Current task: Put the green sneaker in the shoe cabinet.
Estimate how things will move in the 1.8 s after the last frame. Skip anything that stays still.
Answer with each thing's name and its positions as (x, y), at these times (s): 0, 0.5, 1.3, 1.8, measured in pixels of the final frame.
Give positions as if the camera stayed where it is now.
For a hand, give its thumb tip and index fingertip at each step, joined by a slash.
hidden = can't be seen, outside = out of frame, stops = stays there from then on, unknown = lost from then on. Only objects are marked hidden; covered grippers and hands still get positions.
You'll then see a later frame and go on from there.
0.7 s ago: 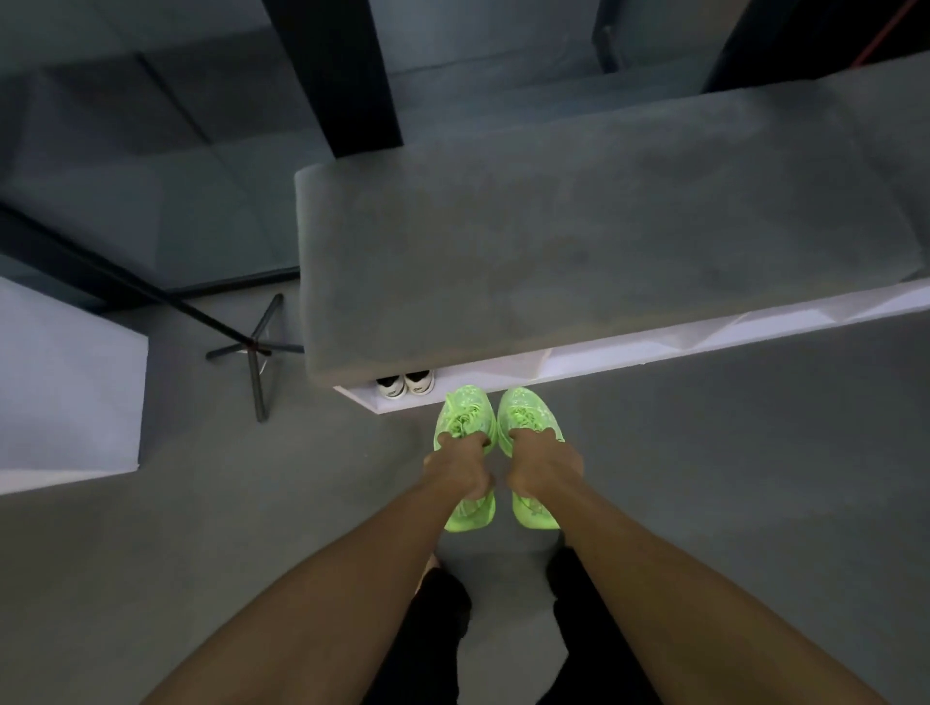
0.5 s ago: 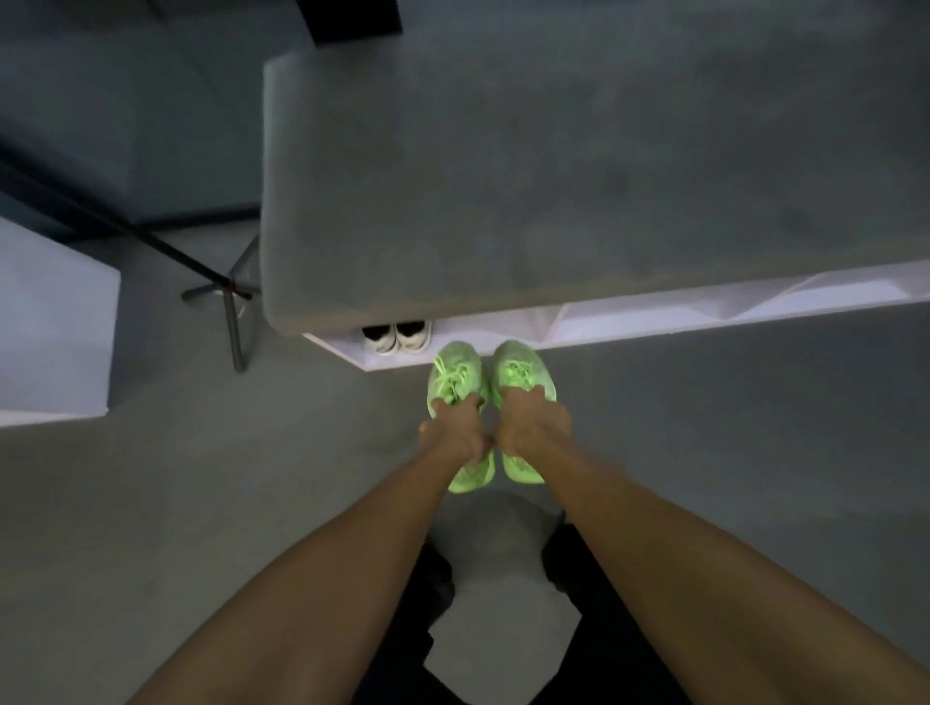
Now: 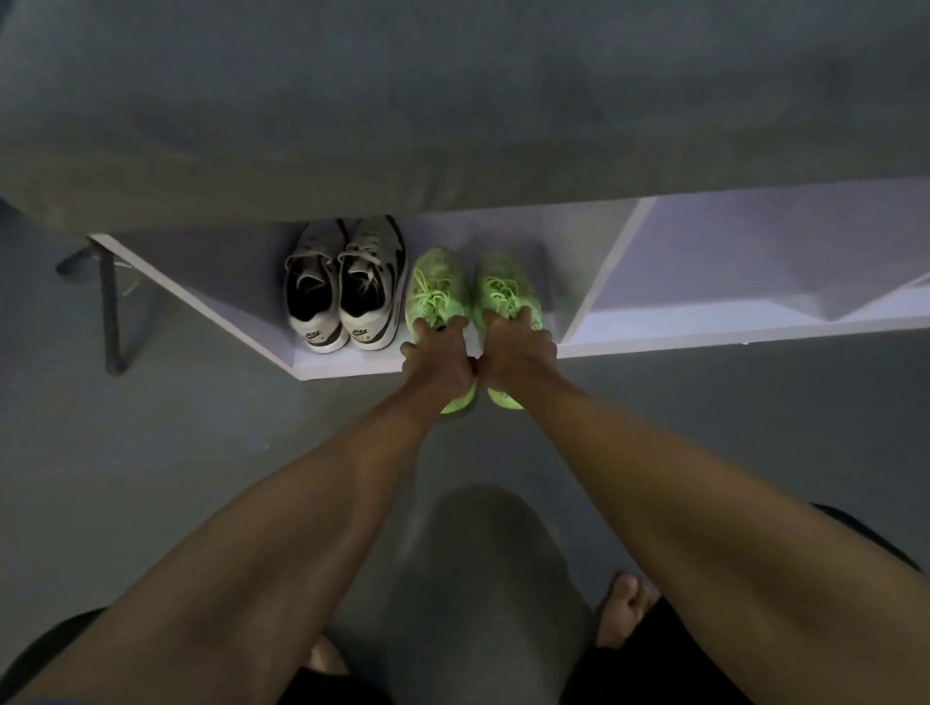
neon green sneaker: (439, 329) (438, 267) (437, 273) (428, 326)
neon green sneaker: (507, 329) (493, 277) (492, 281) (484, 326)
left hand: (470, 357)/(461, 321) (463, 292)/(456, 268) (468, 338)/(452, 275) (418, 300)/(404, 314)
right hand: (476, 357)/(490, 319) (464, 295)/(480, 258) (464, 324)/(466, 281) (437, 289)/(456, 278)

